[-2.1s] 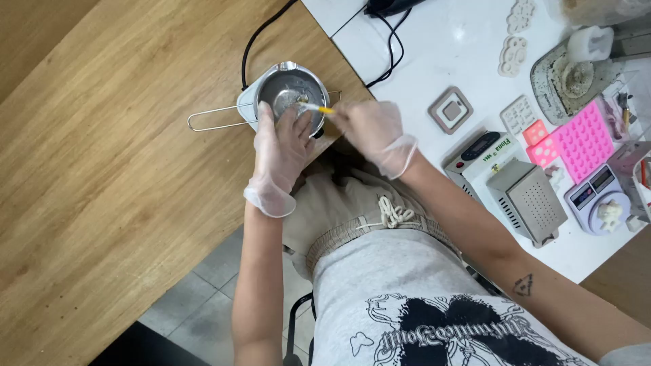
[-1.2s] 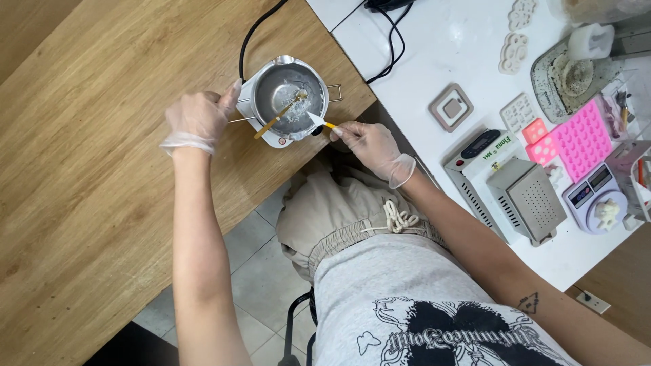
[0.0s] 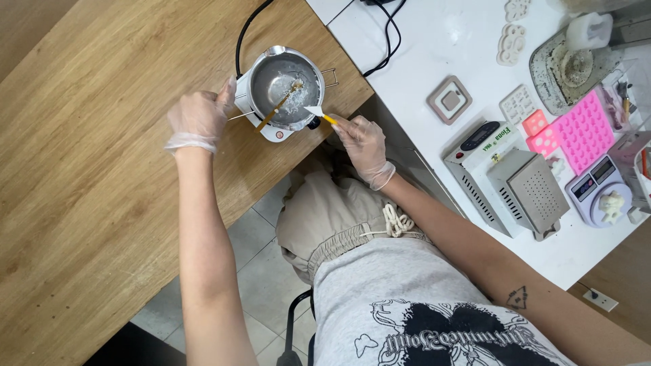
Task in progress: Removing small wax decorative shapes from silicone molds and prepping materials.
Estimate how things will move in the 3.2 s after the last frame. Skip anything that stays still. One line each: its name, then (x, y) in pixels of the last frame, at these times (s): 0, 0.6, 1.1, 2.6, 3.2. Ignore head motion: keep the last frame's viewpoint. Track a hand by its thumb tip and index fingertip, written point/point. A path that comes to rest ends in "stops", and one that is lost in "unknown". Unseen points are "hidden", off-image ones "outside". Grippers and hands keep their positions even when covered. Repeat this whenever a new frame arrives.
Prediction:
yellow-handled spatula: (327, 118) (338, 115) (355, 110) (605, 192) (572, 135)
steel melting pot with wire handle: (285, 88) (275, 86) (256, 76) hidden (442, 79)
left hand: (233, 88)/(222, 112) (221, 90)/(214, 114) (204, 75)/(190, 95) (461, 114)/(458, 129) (483, 169)/(478, 168)
right hand: (336, 125)/(333, 115) (346, 122)/(346, 110) (365, 107)/(370, 118) (598, 203)/(607, 196) (572, 143)/(574, 135)

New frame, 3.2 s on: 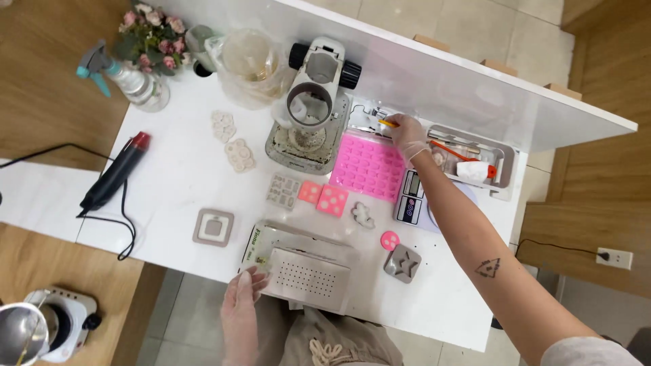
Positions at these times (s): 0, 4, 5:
white rectangular silicone mold: (283, 191) (280, 178) (266, 178)
left hand: (245, 279)/(256, 269) (293, 194)/(295, 181) (264, 197)/(252, 182)

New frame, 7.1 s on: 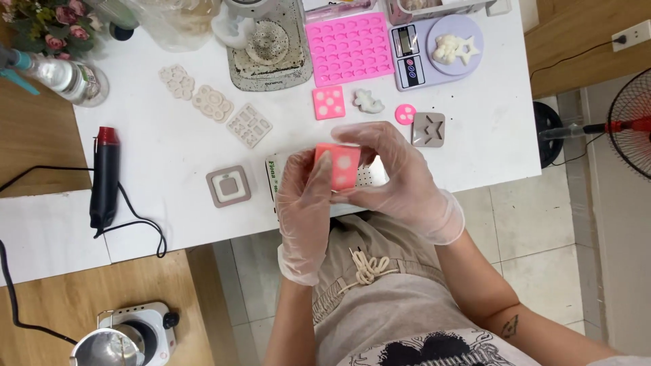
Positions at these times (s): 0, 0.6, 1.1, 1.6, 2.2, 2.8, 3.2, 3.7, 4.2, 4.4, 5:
coral silicone flower mold: (337, 167) (277, 241) (292, 239) (317, 196) (381, 172) (452, 159) (447, 166) (439, 174) (433, 187) (428, 182) (429, 149)
small cream wax flower: (344, 162) (286, 228) (301, 219) (329, 178) (366, 154) (419, 120) (418, 126) (416, 134) (414, 136) (412, 134) (399, 122)
left hand: (330, 152)/(328, 146) (272, 216)/(280, 219) (282, 208)/(293, 213) (316, 171)/(314, 166) (391, 154)/(372, 143) (421, 116)/(412, 123) (419, 119)/(413, 129) (397, 119)/(407, 135) (386, 121)/(400, 141) (383, 119)/(397, 136) (398, 121)/(401, 124)
right hand: (327, 197)/(337, 133) outside outside (345, 171)/(331, 178) (400, 134)/(391, 164) (452, 97)/(431, 125) (446, 102)/(423, 134) (451, 114)/(424, 125) (454, 119)/(426, 132) (450, 118)/(423, 134) (452, 97)/(396, 130)

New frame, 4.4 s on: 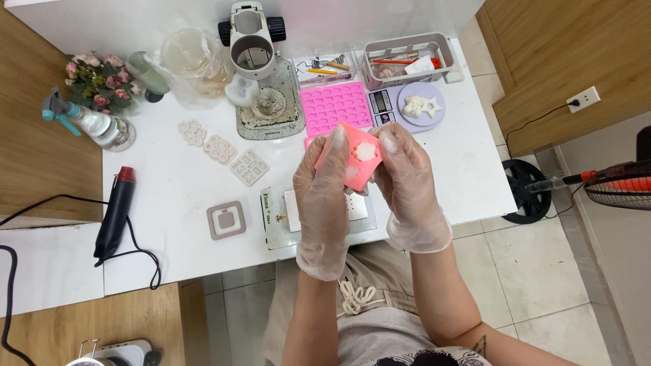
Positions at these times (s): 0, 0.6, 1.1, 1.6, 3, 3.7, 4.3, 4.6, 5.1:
coral silicone flower mold: (351, 157) (344, 132) (345, 138) (339, 134) (337, 135) (318, 152) (325, 154) (324, 156) (328, 161)
small cream wax flower: (365, 150) (354, 142) (354, 147) (347, 143) (340, 142) (331, 156) (326, 157) stops
left hand: (337, 136)/(350, 150) (342, 132)/(349, 138) (339, 137)/(343, 142) (329, 132)/(339, 151) (320, 128)/(337, 148) (308, 131)/(326, 150) (300, 126)/(321, 146) (301, 130)/(326, 144) (306, 133)/(321, 153)
right hand: (385, 134)/(372, 149) (383, 119)/(354, 149) (367, 125)/(363, 148) (362, 123)/(358, 148) (359, 139)/(347, 146) (352, 145)/(337, 169) (353, 145)/(343, 172) (346, 149)/(341, 171) (339, 164)/(329, 149)

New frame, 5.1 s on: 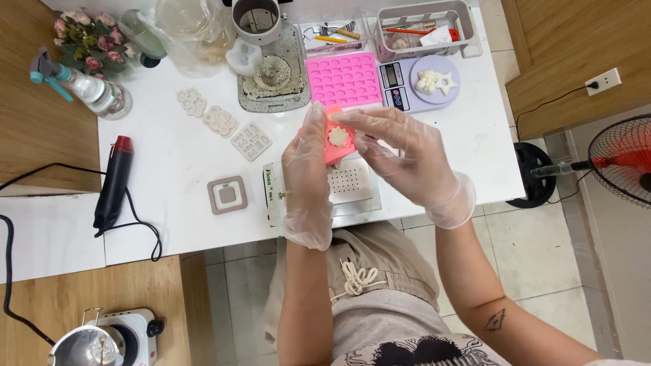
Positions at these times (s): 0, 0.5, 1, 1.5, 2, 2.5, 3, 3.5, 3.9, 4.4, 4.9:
coral silicone flower mold: (339, 136) (345, 153) (356, 164) (359, 165) (367, 156) (367, 152) (363, 145) (360, 141) (371, 140) (373, 135) (368, 142)
small cream wax flower: (339, 136) (358, 153) (370, 165) (372, 164) (376, 143) (372, 136) (370, 131) (372, 126) (389, 125) (426, 101) (433, 87)
left hand: (317, 104)/(332, 127) (346, 120)/(349, 152) (360, 139)/(356, 169) (362, 139)/(356, 170) (369, 129)/(363, 164) (363, 118)/(365, 141) (358, 116)/(363, 134) (361, 118)/(364, 143) (375, 126)/(371, 147) (371, 123)/(371, 138) (363, 131)/(368, 145)
right hand: (351, 140)/(342, 122) (369, 146)/(363, 147) (375, 160)/(379, 159) (379, 164)/(383, 158) (387, 147)/(384, 149) (383, 141)/(381, 126) (372, 157)/(383, 118) (373, 135)/(376, 112) (386, 141)/(390, 117) (423, 115)/(424, 103) (427, 93)/(433, 93)

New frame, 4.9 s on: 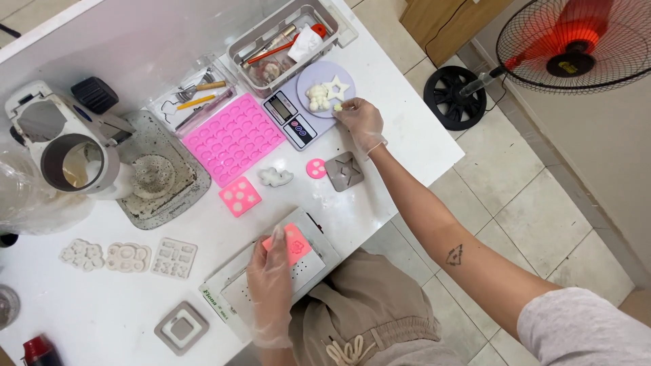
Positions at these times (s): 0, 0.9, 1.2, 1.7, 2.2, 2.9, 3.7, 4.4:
coral silicone flower mold: (289, 244) (260, 268) (255, 307) outside outside outside outside outside
left hand: (277, 234)/(291, 245) (259, 269)/(260, 265) (255, 314)/(256, 307) outside/(227, 357) outside/(229, 363) outside outside outside
right hand: (335, 115)/(341, 109) (287, 253)/(276, 245) (279, 300)/(271, 291) outside/(233, 331) outside outside outside outside

